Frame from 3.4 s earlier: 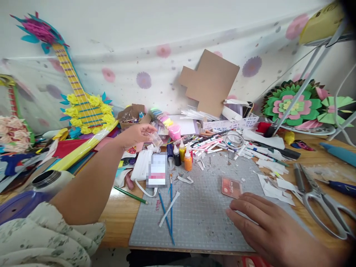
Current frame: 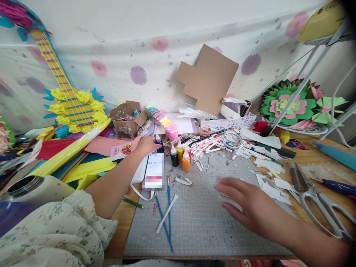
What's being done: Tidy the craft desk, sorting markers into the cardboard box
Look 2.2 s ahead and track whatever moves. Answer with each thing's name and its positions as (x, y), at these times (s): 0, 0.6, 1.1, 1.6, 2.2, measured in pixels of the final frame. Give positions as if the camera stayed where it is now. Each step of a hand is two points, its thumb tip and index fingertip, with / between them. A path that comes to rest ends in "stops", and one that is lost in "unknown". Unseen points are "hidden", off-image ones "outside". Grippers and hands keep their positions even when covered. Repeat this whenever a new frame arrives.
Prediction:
black paint bottle: (174, 158) (172, 155) (167, 150) (173, 152) hidden
yellow paint bottle: (180, 154) (176, 147) (172, 143) stops
orange paint bottle: (186, 162) (180, 157) (173, 155) stops
red paint bottle: (189, 154) (183, 152) (179, 148) stops
left hand: (161, 143)/(156, 145) (176, 158)/(179, 149) (167, 155)/(170, 144) (187, 181)/(189, 179) (207, 185)/(206, 185)
right hand: (226, 200)/(214, 188) (178, 164)/(179, 149) (171, 160)/(177, 142) (249, 193)/(244, 193) (307, 199)/(298, 198)

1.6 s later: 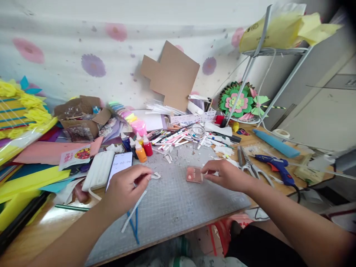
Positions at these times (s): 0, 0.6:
left hand: (150, 176)/(152, 174) (171, 177)/(171, 176)
right hand: (204, 176)/(201, 177) (240, 172)/(236, 172)

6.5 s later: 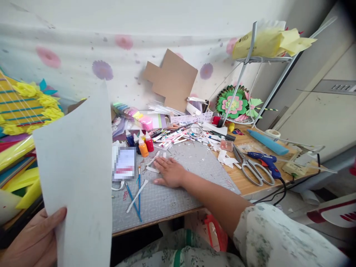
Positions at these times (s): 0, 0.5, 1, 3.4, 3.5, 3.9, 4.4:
white paper sheet: hidden hidden (144, 196) (189, 174) (206, 200) stops
long pack of multicolored clay: (132, 115) (132, 115) (132, 115) (141, 111) (147, 109) (173, 133) (171, 133)
right hand: (156, 180)/(156, 162) (162, 169)/(163, 155) (208, 171)/(210, 157) (152, 114)/(157, 111) (166, 115)/(167, 113) (198, 166)/(197, 150) (210, 159)/(204, 155)

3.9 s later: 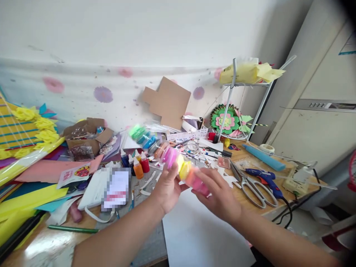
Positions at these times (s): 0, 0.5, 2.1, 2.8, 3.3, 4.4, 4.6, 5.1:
long pack of multicolored clay: (168, 157) (166, 156) (201, 257) outside outside hidden outside (132, 216)
left hand: (177, 162)/(182, 159) (177, 168)/(181, 158) (190, 210)/(193, 195) outside/(194, 231) outside/(180, 266) unknown
right hand: (196, 190)/(194, 173) (208, 182)/(201, 176) unknown

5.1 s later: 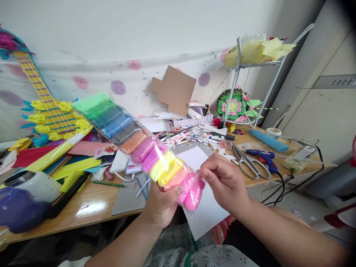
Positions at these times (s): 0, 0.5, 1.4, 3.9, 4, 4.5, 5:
white paper sheet: (205, 194) (205, 194) (205, 194) (205, 194) (205, 194) (202, 177) (200, 173)
long pack of multicolored clay: (144, 151) (141, 153) (170, 166) (131, 115) (135, 117) stops
left hand: (184, 185)/(179, 164) (179, 182)/(170, 164) (175, 183)/(174, 166) (132, 108)/(129, 106) (140, 113)/(136, 109) (194, 232)/(214, 206) (196, 238)/(193, 238)
right hand: (202, 169)/(203, 177) (201, 176)/(187, 155) (206, 146)/(201, 153) (197, 156)/(197, 158) (197, 157)/(196, 159) (228, 168)/(227, 169) (235, 188)/(233, 181)

